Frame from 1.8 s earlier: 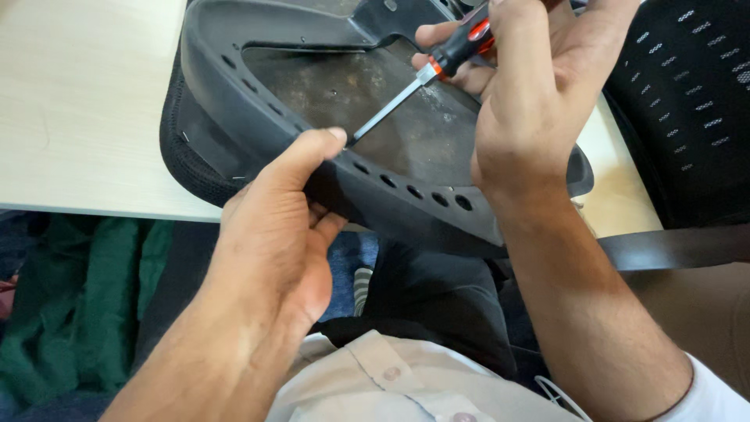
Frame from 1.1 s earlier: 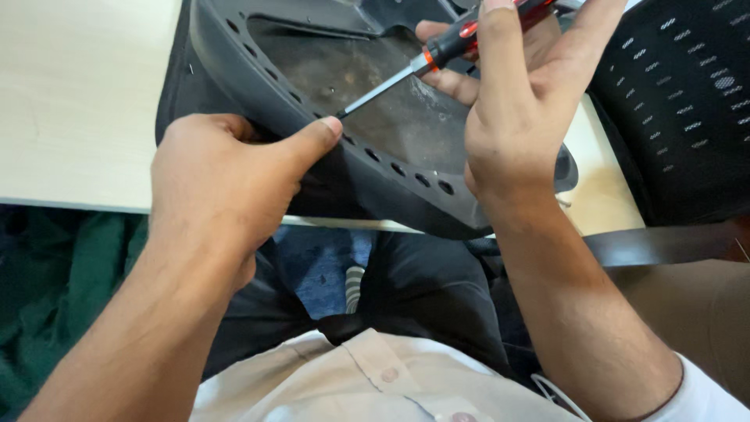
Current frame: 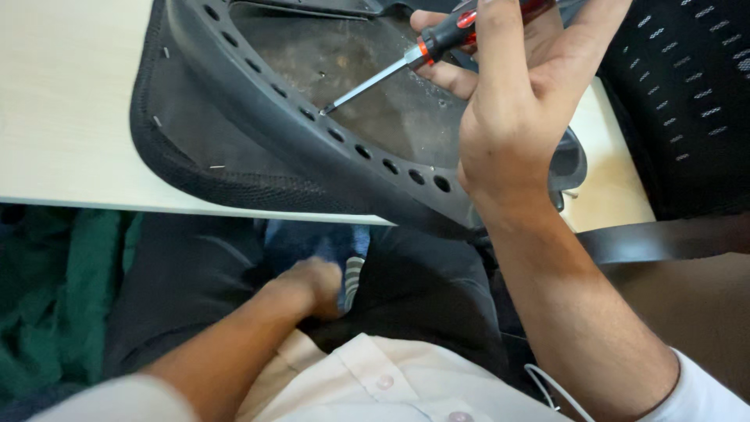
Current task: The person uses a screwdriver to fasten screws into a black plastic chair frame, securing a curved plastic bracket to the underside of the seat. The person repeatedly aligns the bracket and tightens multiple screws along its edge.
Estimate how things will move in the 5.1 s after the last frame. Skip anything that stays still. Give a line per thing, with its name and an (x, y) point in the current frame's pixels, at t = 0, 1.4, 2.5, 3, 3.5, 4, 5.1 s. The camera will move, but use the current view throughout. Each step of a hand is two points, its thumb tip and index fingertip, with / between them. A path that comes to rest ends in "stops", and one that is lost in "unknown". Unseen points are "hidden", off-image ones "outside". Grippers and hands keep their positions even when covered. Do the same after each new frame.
red and black screwdriver: (436, 42) (422, 65) (449, 12) (439, 30) (455, 0) outside outside
black plastic armrest frame with holes: (311, 135) (311, 135) (311, 135) (301, 177) (314, 171) (310, 179) (295, 181)
left hand: (342, 297)/(333, 293) (336, 306)/(336, 302) (362, 245)/(339, 273) (282, 132)/(237, 187) (290, 112)/(278, 124) (282, 122)/(285, 127) (272, 132)/(283, 118)
right hand: outside (442, 40)/outside outside outside outside outside outside

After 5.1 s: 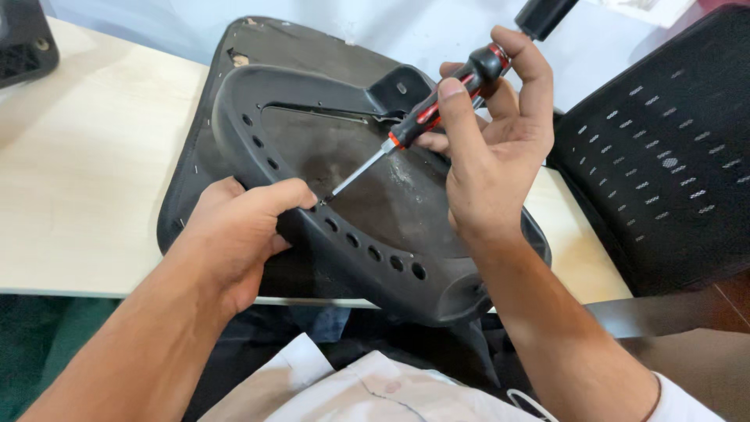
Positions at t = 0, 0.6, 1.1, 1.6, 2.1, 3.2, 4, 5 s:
red and black screwdriver: (422, 117) (429, 143) (444, 124) (412, 111) (398, 121) (386, 148) (396, 81) (408, 88)
black plastic armrest frame with holes: (316, 229) (316, 238) (322, 206) (302, 201) (289, 174) stops
small metal screw: (320, 204) (320, 204) (320, 204) (320, 204) (320, 204) (320, 204) (320, 204) (305, 153)
left hand: (308, 194)/(312, 186) (309, 205)/(303, 187) (319, 171)/(306, 157) (298, 163)/(297, 149) (282, 137)/(274, 135) (290, 137)/(287, 129) (292, 133)/(292, 132) (291, 131)/(291, 134)
right hand: (446, 88)/(500, 31) (449, 121)/(511, 51) (459, 102)/(535, 38) (434, 90)/(481, 44) (425, 99)/(406, 129) (385, 153)/(411, 125) (398, 87)/(488, 10) (403, 102)/(509, 39)

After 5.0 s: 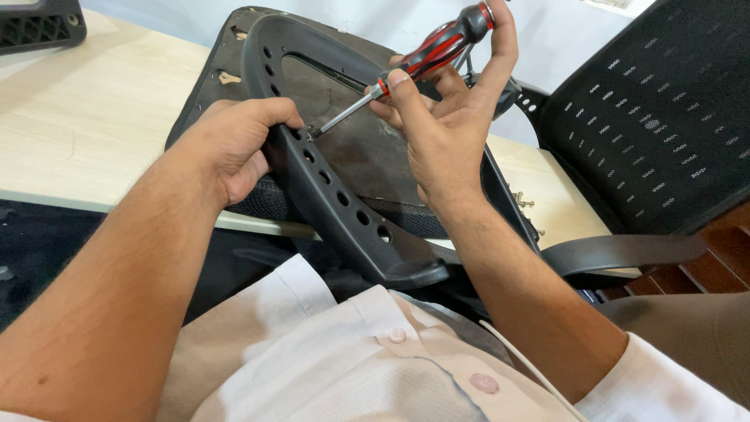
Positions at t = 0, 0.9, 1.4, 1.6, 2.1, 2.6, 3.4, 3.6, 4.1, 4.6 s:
red and black screwdriver: (407, 68) (405, 68) (413, 72) (415, 81) (433, 92) (440, 110) stops
black plastic armrest frame with holes: (295, 159) (296, 157) (296, 155) (299, 157) (312, 159) stops
small metal screw: (309, 136) (311, 136) (313, 135) (316, 138) (331, 140) stops
left hand: (296, 114)/(296, 121) (298, 112)/(296, 117) (300, 113)/(302, 117) (302, 116)/(303, 119) (322, 117)/(321, 119) (326, 119)/(327, 123) (332, 122)/(329, 124) stops
right hand: (403, 81)/(501, 17) (415, 60)/(487, 2) (446, 43)/outside (456, 70)/(500, 10) (476, 67)/(531, 28) (479, 90)/(535, 44) (493, 98)/(544, 55) (491, 97)/(534, 59) (496, 92)/(534, 49) (503, 84)/(531, 57)

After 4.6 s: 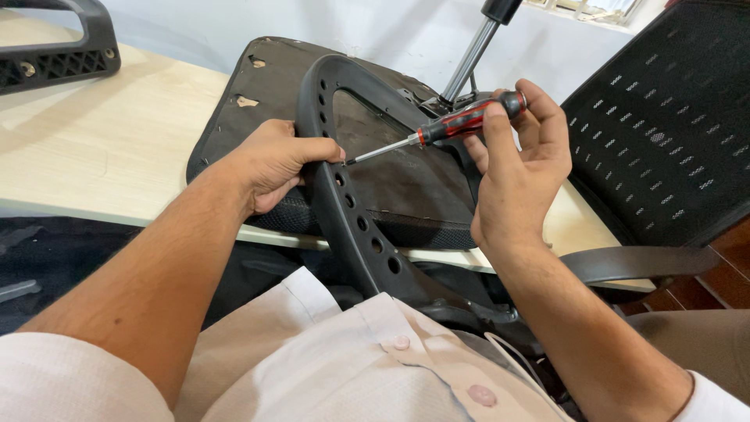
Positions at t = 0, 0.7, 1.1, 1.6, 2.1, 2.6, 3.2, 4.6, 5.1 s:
red and black screwdriver: (441, 130) (456, 122) (467, 124) (483, 130) (478, 132) (461, 132) (462, 138) (474, 152) (472, 149)
black plastic armrest frame with holes: (326, 181) (339, 171) (354, 171) (364, 172) (360, 170) (348, 177) (349, 182) (360, 183) (359, 183)
small metal screw: (345, 164) (358, 151) (371, 151) (385, 152) (382, 151) (367, 161) (367, 163) (381, 165) (380, 165)
left hand: (338, 153)/(338, 148) (354, 132)/(349, 129) (368, 129)/(359, 130) (382, 131)/(369, 132) (378, 133)/(371, 129) (363, 142)/(355, 133) (363, 145)/(352, 137) (373, 148)/(367, 146) (372, 153)/(367, 149)
right hand: (495, 109)/(519, 84) (502, 107)/(516, 92) (506, 105)/(520, 94) (519, 105)/(518, 107) (512, 120)/(521, 117) (496, 124)/(546, 87) (499, 123)/(541, 91) (508, 130)/(545, 112) (497, 136)/(561, 104)

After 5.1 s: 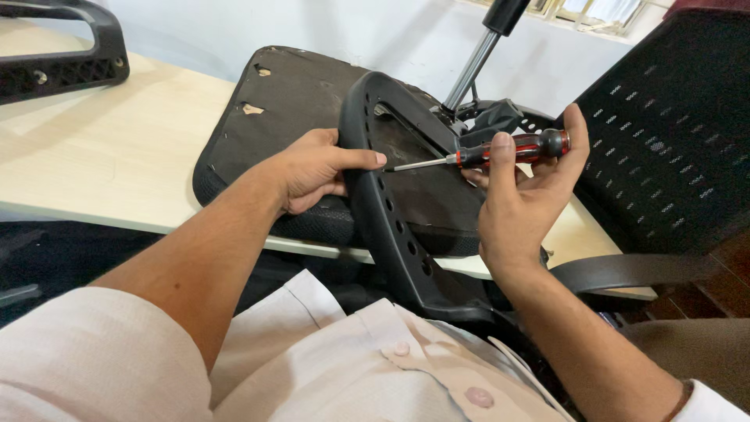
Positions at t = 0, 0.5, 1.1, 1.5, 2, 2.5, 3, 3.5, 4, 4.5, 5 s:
red and black screwdriver: (478, 155) (482, 156) (475, 159) (476, 161) (472, 160) (492, 173) (438, 195) (441, 193) (542, 178) (528, 216) (524, 158)
left hand: (379, 158)/(374, 154) (378, 156)/(374, 153) (375, 158)/(375, 154) (375, 159)/(374, 155) (374, 160)/(373, 155) (373, 160)/(373, 157) (377, 163)/(374, 161) (375, 161)/(375, 157) (371, 164)/(370, 159) (373, 164)/(369, 161) (361, 149)/(360, 148)
right hand: (502, 142)/(567, 111) (516, 149)/(560, 122) (506, 146)/(546, 131) (505, 146)/(548, 131) (501, 148)/(542, 129) (519, 139)/(558, 118) (390, 181)/(395, 182) (393, 171)/(399, 181) (533, 204)/(542, 205) (527, 233)/(534, 238) (510, 171)/(519, 185)

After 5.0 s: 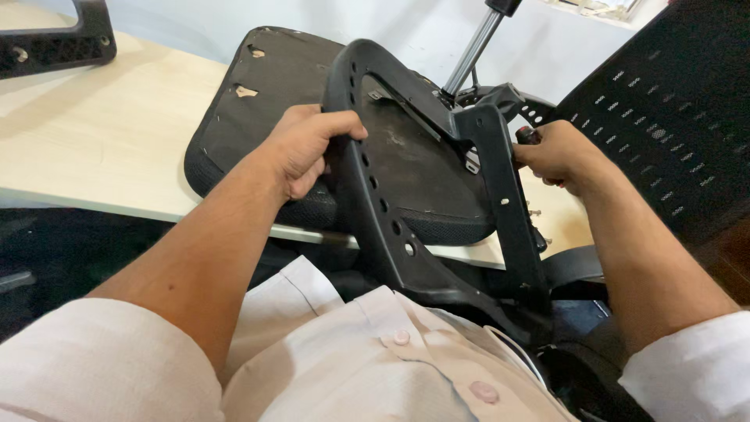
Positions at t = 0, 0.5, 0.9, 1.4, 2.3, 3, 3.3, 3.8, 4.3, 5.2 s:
red and black screwdriver: (527, 137) (534, 191) (506, 187) (469, 183) (479, 134) (454, 120) (453, 134) (456, 132) (459, 134) (470, 134)
black plastic armrest frame with holes: (350, 164) (324, 137) (306, 121) (302, 80) (384, 124) (369, 132) (375, 134) (380, 129) (381, 132) (396, 131)
left hand: (358, 129)/(358, 128) (327, 94)/(332, 104) (279, 57)/(309, 91) (266, 106)/(282, 135) (330, 119)/(349, 141) (332, 129)/(332, 146) (327, 134)/(327, 114) (350, 171)/(356, 169) (325, 144)/(319, 135) (330, 121)/(356, 124)
right hand: (512, 152)/(521, 165) (490, 114)/(481, 153) (478, 100)/(466, 128) (463, 99)/(457, 127) (508, 77)/(485, 85) (484, 111)/(505, 100) (481, 126)/(503, 110) (481, 125)/(505, 116) (479, 128)/(506, 118) (486, 127)/(516, 109)

